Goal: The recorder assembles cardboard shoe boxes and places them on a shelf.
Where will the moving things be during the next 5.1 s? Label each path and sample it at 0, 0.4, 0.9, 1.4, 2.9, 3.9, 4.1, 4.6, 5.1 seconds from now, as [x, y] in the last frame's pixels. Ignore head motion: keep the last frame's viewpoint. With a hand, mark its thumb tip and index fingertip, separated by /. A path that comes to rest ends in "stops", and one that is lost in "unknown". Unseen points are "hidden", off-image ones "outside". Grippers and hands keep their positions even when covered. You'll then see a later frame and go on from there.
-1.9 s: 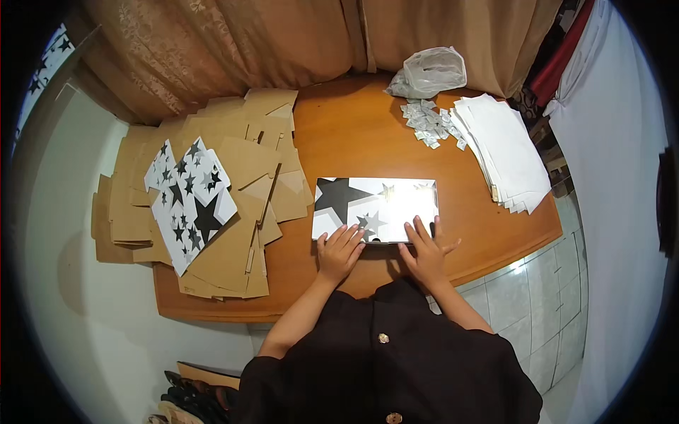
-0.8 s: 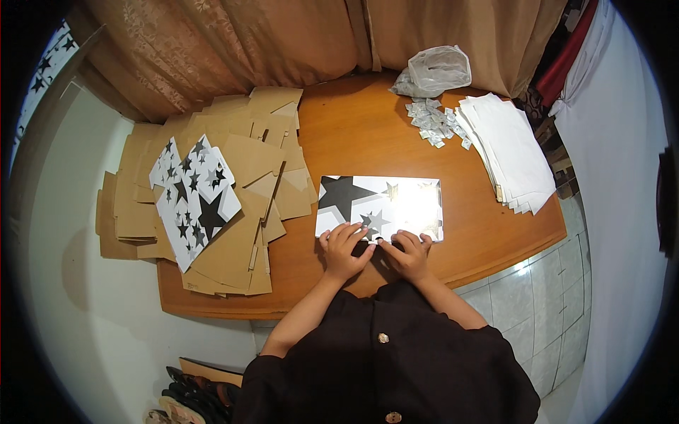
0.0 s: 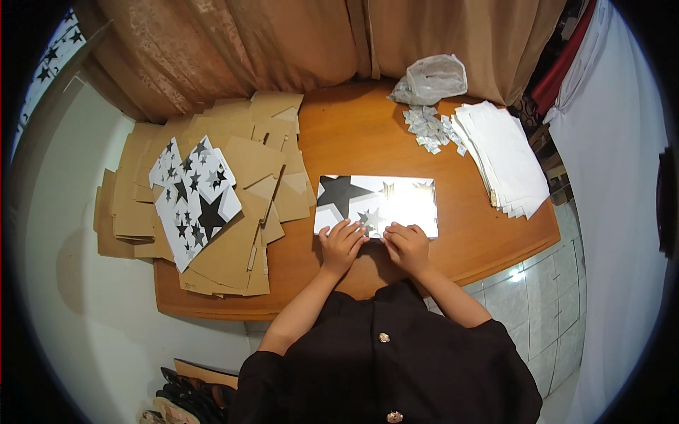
star-patterned shoe box: [376, 207] [371, 206] [377, 239] [275, 375] hidden hidden hidden hidden hidden
left hand: [365, 238]/[362, 230] [361, 237]/[359, 230] [374, 279]/[353, 257] [292, 395]/[267, 372] unknown
right hand: [384, 241]/[387, 237] [413, 201]/[424, 186] [422, 271]/[421, 258] [350, 391]/[336, 356] unknown

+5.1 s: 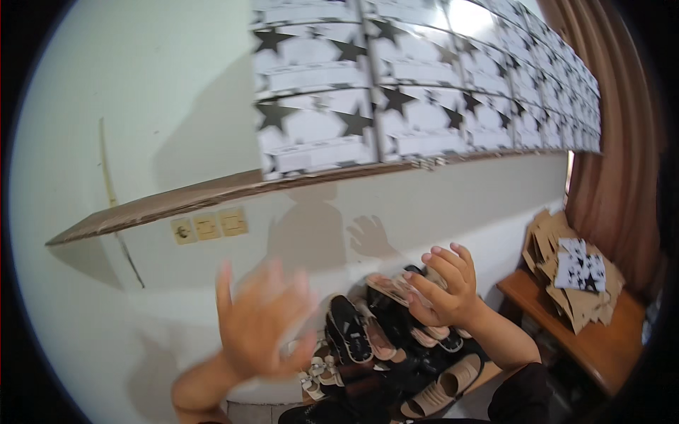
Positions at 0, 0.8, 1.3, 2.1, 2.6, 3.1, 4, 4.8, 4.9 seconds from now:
star-patterned shoe box with brown interior: [579, 267] [579, 267] [579, 267] [589, 246] [619, 241] [632, 291] [613, 334] [621, 327] [626, 324]
left hand: [309, 332]/[310, 296] [539, 372]/[542, 366] [568, 311]/[568, 305] [581, 269]/[583, 263] [592, 235]/[590, 235] [614, 276]/[615, 278] [592, 309]/[594, 316] [599, 306]/[601, 313] [604, 298]/[607, 305]
right hand: [416, 296]/[410, 282] [576, 352]/[577, 349] [585, 323]/[590, 314] [610, 295]/[609, 292] [642, 306]/[641, 307] unknown

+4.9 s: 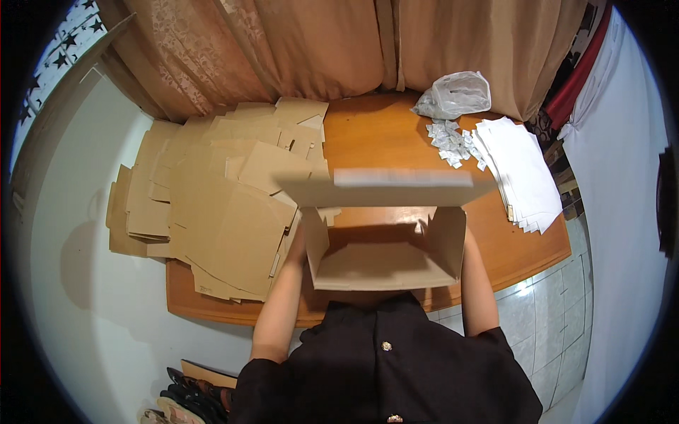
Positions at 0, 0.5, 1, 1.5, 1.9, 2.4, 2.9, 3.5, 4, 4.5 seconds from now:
star-patterned shoe box with brown interior: [384, 233] [372, 204] [380, 225] [392, 161] [384, 247] [392, 275] [391, 267] [373, 275] [405, 273] [389, 280]
left hand: [293, 210]/[312, 206] [290, 168]/[300, 168] [284, 178]/[287, 179] [302, 142]/[300, 159] [299, 238]/[300, 231] [321, 252]/[338, 257] [333, 250]/[347, 256] [324, 266]/[337, 270] [336, 247]/[347, 253] [326, 250]/[336, 256]
right hand: [433, 167]/[415, 173] [432, 181]/[437, 149] [443, 211]/[441, 200] [483, 211]/[480, 206] [477, 286]/[472, 276] [457, 250]/[442, 247] [475, 235]/[458, 221] [439, 231]/[427, 250] [461, 236]/[438, 236] [444, 252]/[437, 248]

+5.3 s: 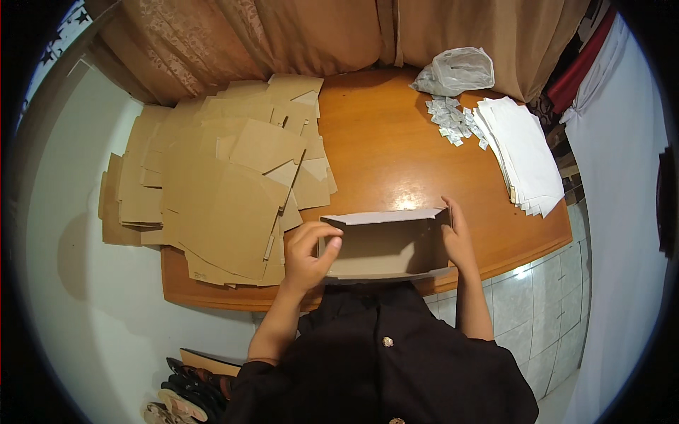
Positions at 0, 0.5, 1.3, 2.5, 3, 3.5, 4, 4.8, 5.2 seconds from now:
star-patterned shoe box with brown interior: [385, 247] [377, 235] [376, 230] [380, 232] [379, 232] [405, 209] [397, 227] [396, 217] [419, 194]
left hand: [336, 245]/[333, 232] [341, 245]/[332, 223] [305, 230]/[280, 209] [326, 215]/[310, 201] [323, 210]/[317, 205] [299, 189]/[325, 166] [344, 242]/[350, 222] [338, 255]/[331, 221] [354, 239]/[347, 207]
right hand: [446, 230]/[443, 199] [461, 220]/[458, 186] [426, 221]/[440, 200] [415, 225]/[427, 210] [428, 209]/[440, 195] [503, 183]/[482, 176] [464, 232]/[473, 195] [451, 261]/[457, 233] [461, 226]/[469, 206]

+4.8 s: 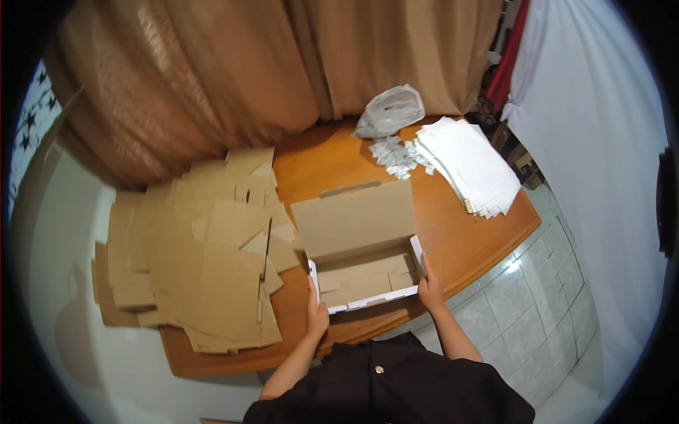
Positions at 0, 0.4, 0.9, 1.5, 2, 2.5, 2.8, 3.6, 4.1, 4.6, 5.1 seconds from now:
star-patterned shoe box with brown interior: [361, 260] [375, 235] [377, 225] stops
white tissue paper sheet: [471, 164] [471, 164] [473, 163] [479, 164] [475, 170] [477, 169] [480, 165] [396, 194] [378, 238] [379, 242] [384, 257]
second white tissue paper sheet: hidden hidden hidden hidden hidden [479, 220] [491, 175] [495, 179] stops
left hand: [322, 304]/[309, 276] [333, 287]/[319, 260] [355, 261]/[336, 250] [458, 207]/[455, 215] [459, 202]/[454, 214] [458, 190]/[451, 196] [467, 157]/[463, 157] [355, 219]/[357, 216] [339, 259]/[327, 249] [391, 262]/[397, 247] [394, 269]/[398, 261]
right hand: [426, 282]/[424, 256] [426, 249]/[428, 229] [471, 204]/[478, 197] [473, 212]/[468, 206] [486, 221]/[483, 213] [481, 237]/[480, 216] [491, 230]/[503, 207] [475, 211]/[479, 201] [416, 237]/[420, 238] [416, 230]/[417, 220] [426, 183]/[429, 170]

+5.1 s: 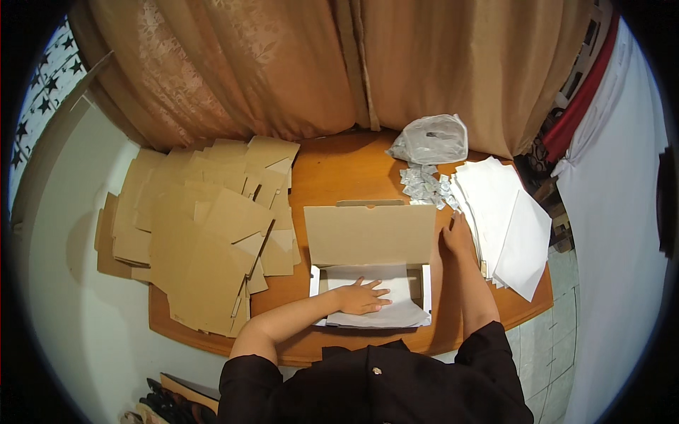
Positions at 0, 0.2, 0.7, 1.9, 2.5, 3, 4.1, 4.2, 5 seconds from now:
star-patterned shoe box with brown interior: [370, 270] [370, 270] [370, 270] [370, 270] [370, 270] [370, 270] [370, 270] [369, 271] [364, 288]
white tissue paper sheet: [373, 296] [374, 297] [365, 289] [369, 287] [368, 278] [369, 280] [363, 294] [364, 295] hidden
small silica gel packet: [454, 215] [451, 219] hidden hidden hidden hidden [367, 295] [367, 295] hidden
left hand: [380, 310]/[389, 302] [376, 320]/[376, 306] [359, 301]/[355, 301] [336, 311]/[332, 299] [348, 255]/[346, 245] [349, 256]/[349, 252] [344, 295]/[342, 290] [335, 294]/[335, 287] [342, 316]/[333, 308]
right hand: [449, 226]/[457, 213] [446, 227]/[453, 220] [443, 259]/[443, 259] [402, 291]/[410, 289] [402, 276]/[407, 276] [401, 271]/[405, 273] [402, 258]/[402, 250] [429, 237]/[436, 224] [414, 294]/[420, 285]

